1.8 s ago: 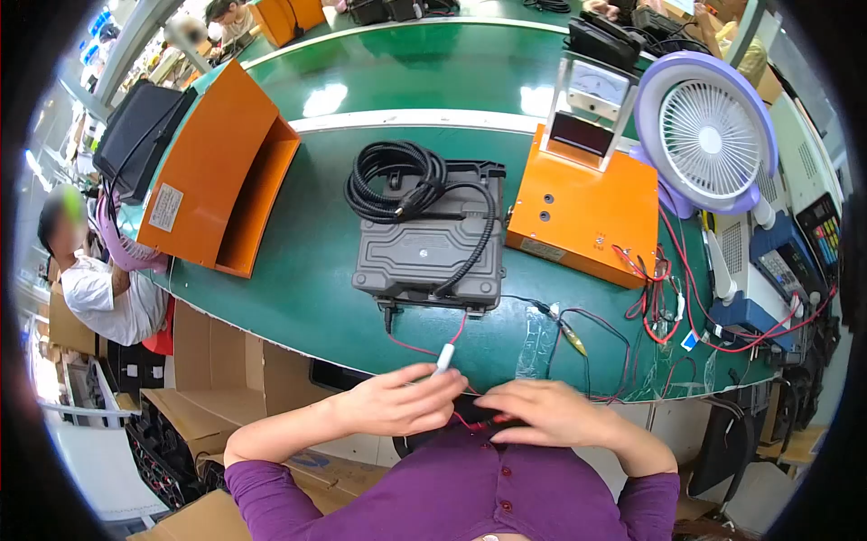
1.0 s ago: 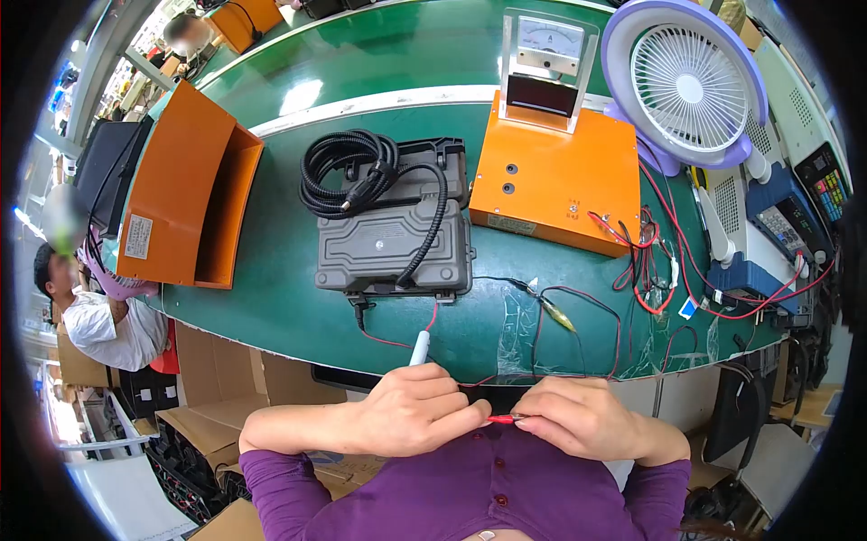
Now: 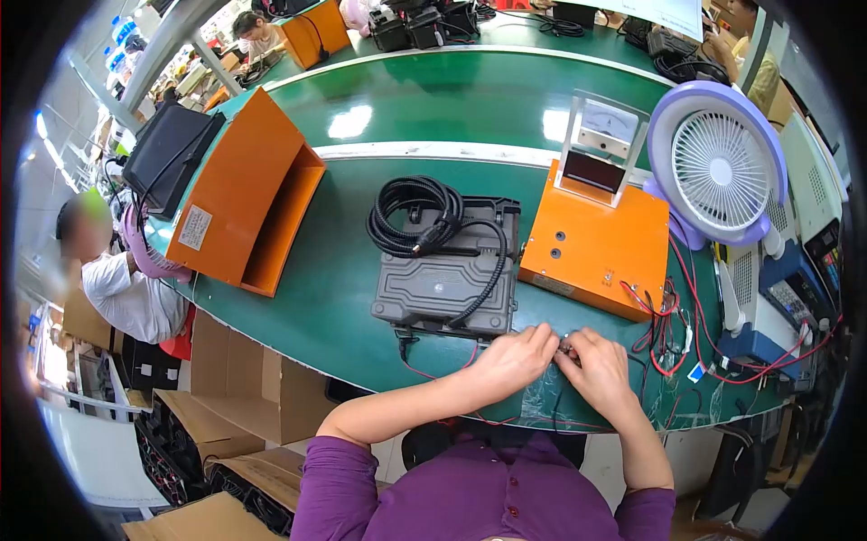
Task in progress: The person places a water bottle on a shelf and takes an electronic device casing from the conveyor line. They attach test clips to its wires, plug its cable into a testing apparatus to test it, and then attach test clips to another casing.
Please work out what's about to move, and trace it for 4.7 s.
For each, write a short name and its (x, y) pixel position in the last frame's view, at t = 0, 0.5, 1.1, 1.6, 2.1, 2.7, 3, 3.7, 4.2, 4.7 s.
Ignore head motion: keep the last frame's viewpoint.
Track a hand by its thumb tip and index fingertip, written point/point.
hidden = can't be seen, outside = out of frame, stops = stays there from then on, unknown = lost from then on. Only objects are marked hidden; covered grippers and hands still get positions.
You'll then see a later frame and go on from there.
black device casing with coiled cable: (444, 268) (444, 268) (451, 267) (414, 164) (493, 73) (504, 88) stops
red and black test clip leads: (565, 346) (590, 389) (467, 367) (531, 385) (548, 379) (564, 404) (570, 360) (559, 365) (562, 358) (569, 366)
purple and white desk fan: (717, 169) (717, 169) (717, 169) (717, 169) (717, 169) (717, 169) (717, 169) (717, 169) (725, 158) (749, 43)
left hand: (536, 356)/(542, 345) (403, 237)/(386, 187) (462, 221)/(471, 198) (399, 142)/(471, 81) (507, 112)/(523, 86) (683, 417)/(727, 444) (600, 433)/(629, 437) (723, 112)/(732, 67) (712, 123)/(730, 91) unknown
right hand: (561, 356)/(572, 352) (572, 396)/(581, 388) (461, 381)/(462, 367) (519, 396)/(515, 383) (538, 393)/(538, 378) (560, 418)/(556, 402) (559, 373)/(550, 366) (560, 378)/(554, 368) (566, 372)/(559, 366) (561, 385)/(556, 374)

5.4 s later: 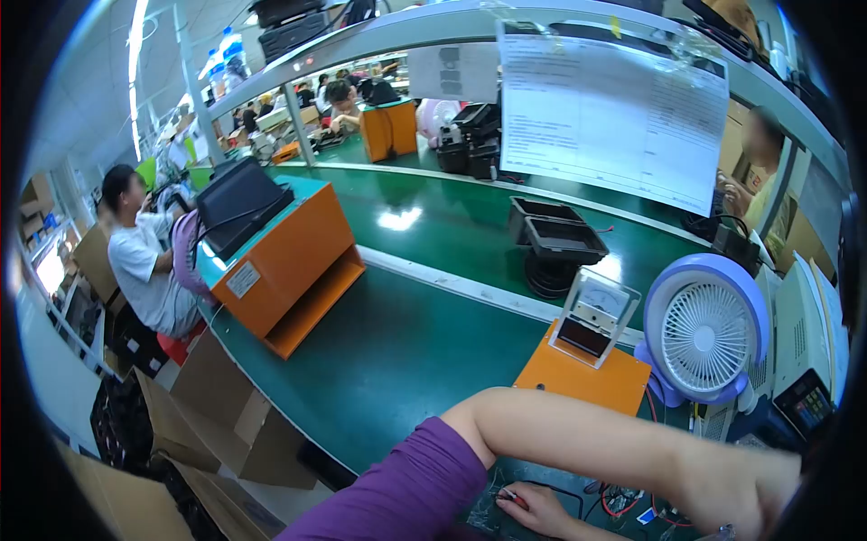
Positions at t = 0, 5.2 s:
right hand: (499, 503)/(502, 494) (557, 498)/(581, 505)

